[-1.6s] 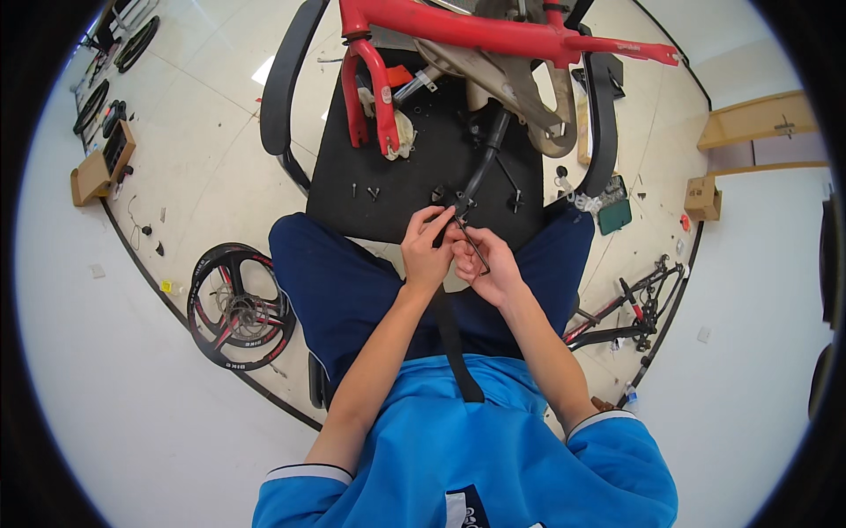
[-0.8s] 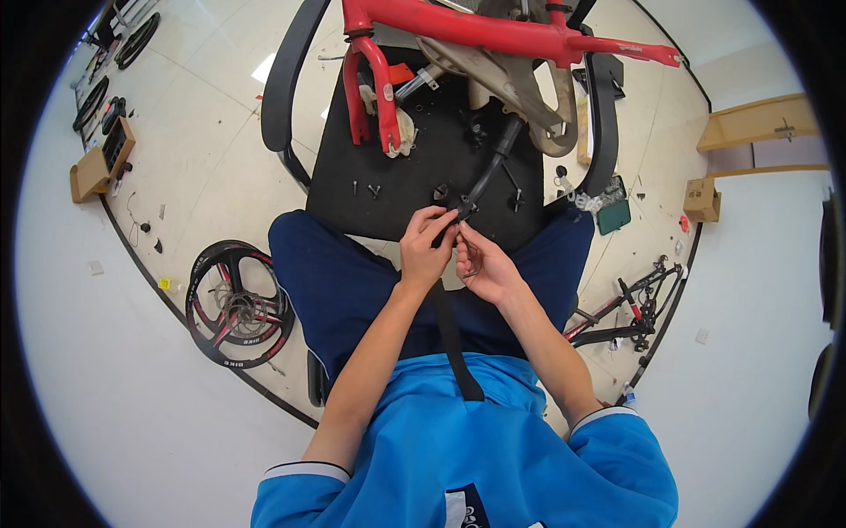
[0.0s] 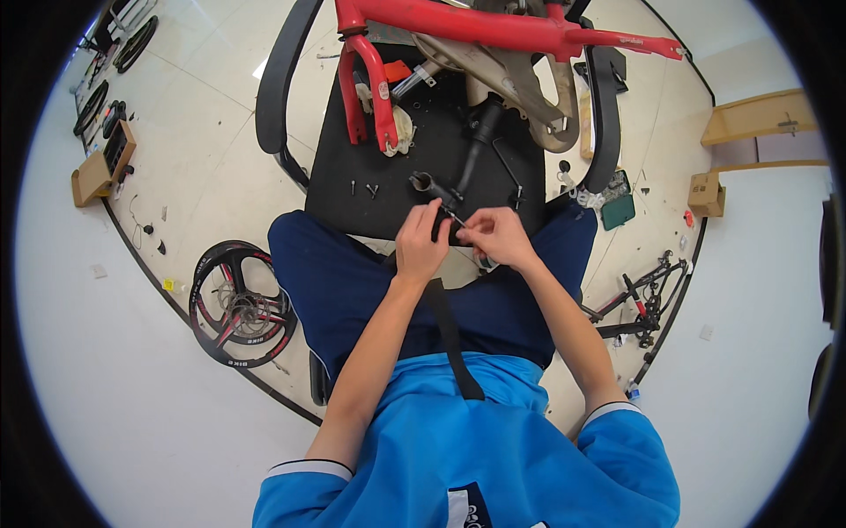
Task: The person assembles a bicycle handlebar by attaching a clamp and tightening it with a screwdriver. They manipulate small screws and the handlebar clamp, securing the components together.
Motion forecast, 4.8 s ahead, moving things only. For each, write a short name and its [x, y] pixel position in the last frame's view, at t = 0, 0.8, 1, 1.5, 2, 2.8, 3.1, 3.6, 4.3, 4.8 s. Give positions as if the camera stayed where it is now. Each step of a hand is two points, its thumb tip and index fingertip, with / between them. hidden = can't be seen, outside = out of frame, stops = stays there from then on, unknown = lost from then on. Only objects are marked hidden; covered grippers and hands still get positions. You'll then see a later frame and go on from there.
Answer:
right hand: [459, 234]/[463, 235] [463, 219]/[462, 216] [461, 221]/[461, 221] [456, 222]/[466, 222] [463, 218]/[465, 217] [463, 215]/[462, 213] [463, 215]/[462, 208] [463, 217]/[463, 211] [457, 221]/[459, 219] [460, 217]/[464, 213]

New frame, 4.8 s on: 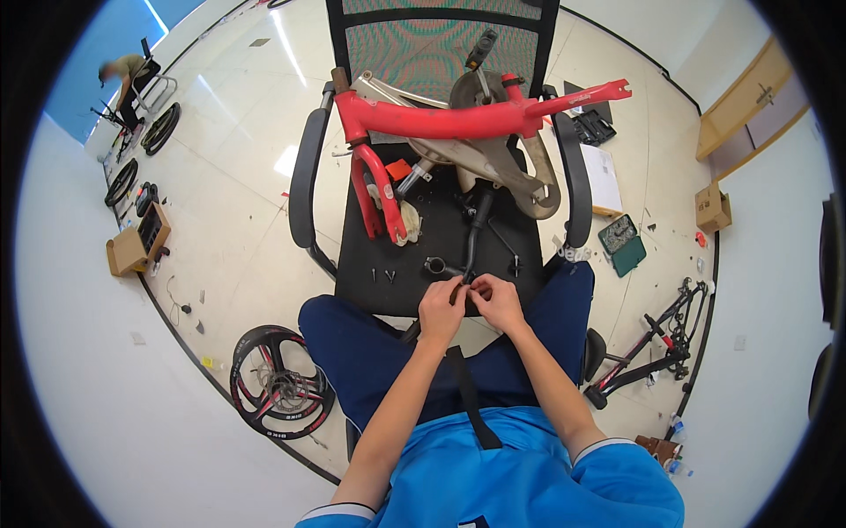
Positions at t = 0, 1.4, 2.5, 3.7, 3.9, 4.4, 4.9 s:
black clamp faceplate: [469, 277] [467, 272] [467, 274] [465, 276] [465, 276] [462, 275] [538, 263]
thin hex key: hidden hidden hidden [496, 292] [497, 286] [498, 270] [498, 270]
small clamp screw: [467, 286] [461, 283] [462, 283] [388, 271] [393, 266] [407, 252] [407, 252]
left hand: [463, 288]/[459, 280] [457, 281]/[451, 285] [457, 284]/[451, 278] [392, 269]/[383, 271] [418, 270]/[404, 266] [449, 302]/[438, 295] [451, 301]/[439, 292]
right hand: [470, 291]/[474, 287] [466, 289]/[470, 283] [469, 287]/[474, 283] [494, 261]/[493, 262] [495, 254]/[508, 242] [455, 283]/[468, 269] [530, 272]/[543, 254]

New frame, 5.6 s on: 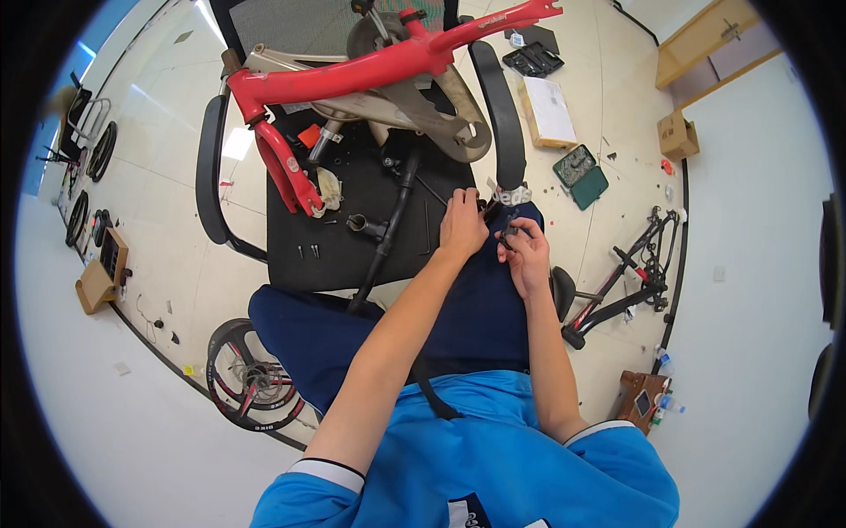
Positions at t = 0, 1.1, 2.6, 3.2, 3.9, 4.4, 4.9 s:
black handlebar: [387, 236] [387, 236] [387, 236] [406, 235] [339, 224] [406, 189] [421, 174]
black clamp faceplate: [509, 238] [415, 216] stops
black stem cap with bolt: [481, 206] [407, 257] [427, 213] stops
left hand: [479, 214]/[477, 201] [389, 249]/[408, 249] [386, 269]/[391, 269] [392, 275]/[380, 269] [375, 270]/[375, 294] [408, 266]/[404, 237] [382, 241]/[372, 224]
right hand: [508, 235]/[512, 222] [434, 257]/[433, 246] [430, 223]/[432, 214] [390, 250]/[398, 247] [368, 288]/[370, 258] [406, 290]/[417, 282] [434, 284]/[447, 280]

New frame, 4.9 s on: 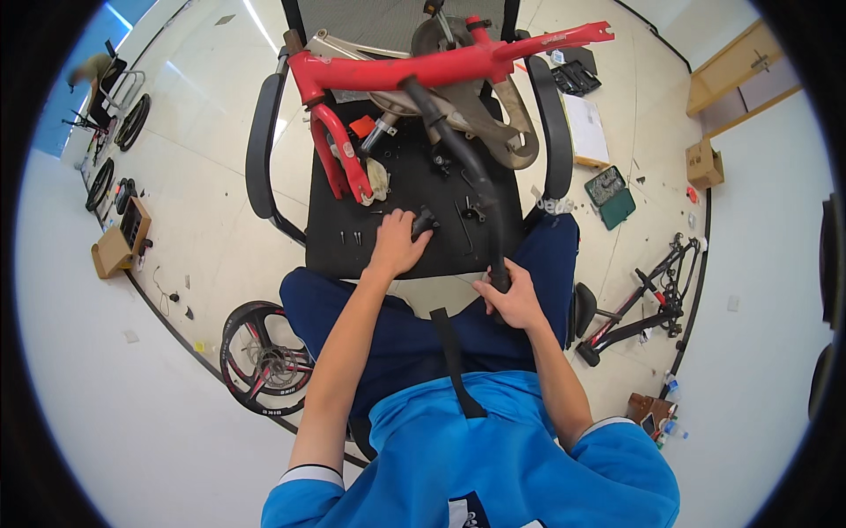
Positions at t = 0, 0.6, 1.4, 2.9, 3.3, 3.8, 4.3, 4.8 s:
black handlebar: [477, 174] [428, 176] [429, 212] [440, 213] [449, 210] [444, 216] [447, 225] [443, 233]
black handlebar stem: [423, 222] [427, 212] [404, 230] [400, 239] [403, 229] [413, 218] [423, 233] [425, 244]
left hand: [424, 237]/[415, 220] [441, 215]/[431, 196] [415, 234]/[395, 221] [411, 255]/[401, 236] [415, 242]/[401, 228] [415, 219]/[397, 214] [435, 238]/[415, 224] [444, 248]/[434, 224]
right hand: [475, 281]/[487, 280] [471, 273]/[485, 269] [481, 285]/[495, 281] [485, 286]/[497, 284] [496, 282]/[508, 279] [490, 276]/[503, 277] [490, 278]/[505, 278] [491, 287]/[505, 279]

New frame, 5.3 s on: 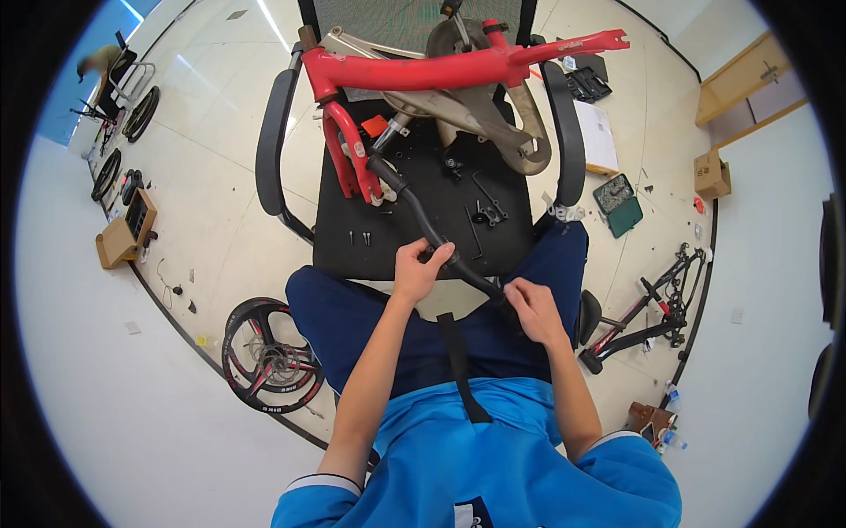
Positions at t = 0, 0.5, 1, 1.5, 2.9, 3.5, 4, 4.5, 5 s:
black clamp faceplate: [493, 215] [493, 215] [486, 219] [498, 219] [439, 245] stops
left hand: [450, 245]/[448, 250] [443, 242]/[437, 258] [435, 246]/[436, 258] [444, 232]/[444, 241] [425, 227]/[429, 249] [429, 223]/[437, 220] [427, 228]/[423, 227] stops
right hand: [503, 293]/[509, 290] [462, 283]/[465, 276] [479, 222]/[482, 208] [490, 225]/[492, 214] [430, 253]/[445, 238] [434, 248]/[437, 222] [427, 252]/[439, 231] [432, 254]/[446, 232] [431, 254]/[447, 230]

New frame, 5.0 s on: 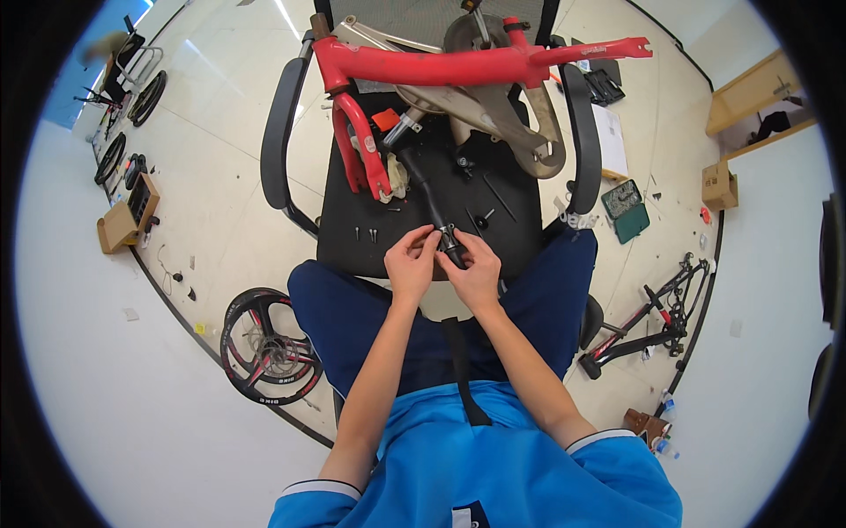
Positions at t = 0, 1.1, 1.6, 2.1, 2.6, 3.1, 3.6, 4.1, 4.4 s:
black handlebar: [448, 243] [430, 236] [454, 234] [450, 240] [450, 241] [451, 238] stops
small clamp screw: [394, 210] [385, 200] [464, 217] [446, 225] [446, 226] [445, 226] hidden hidden hidden
small clamp screw: [357, 234] [357, 234] [357, 234] [357, 234] [357, 234] [357, 234] [350, 229] [357, 227] [413, 225]
left hand: [436, 233]/[432, 227] [439, 236]/[430, 238] [455, 227]/[438, 227] [450, 230]/[434, 229] [449, 230]/[436, 227] [451, 230]/[439, 226] [356, 225]/[350, 223] [361, 224]/[357, 221] [408, 223]/[407, 212]
right hand: [438, 254]/[455, 231] [398, 215]/[394, 208] [471, 217]/[471, 212] [457, 228]/[453, 223] [454, 225]/[467, 221] [451, 225]/[463, 221] [446, 225]/[459, 224] [444, 215]/[453, 215] [447, 219]/[456, 221]

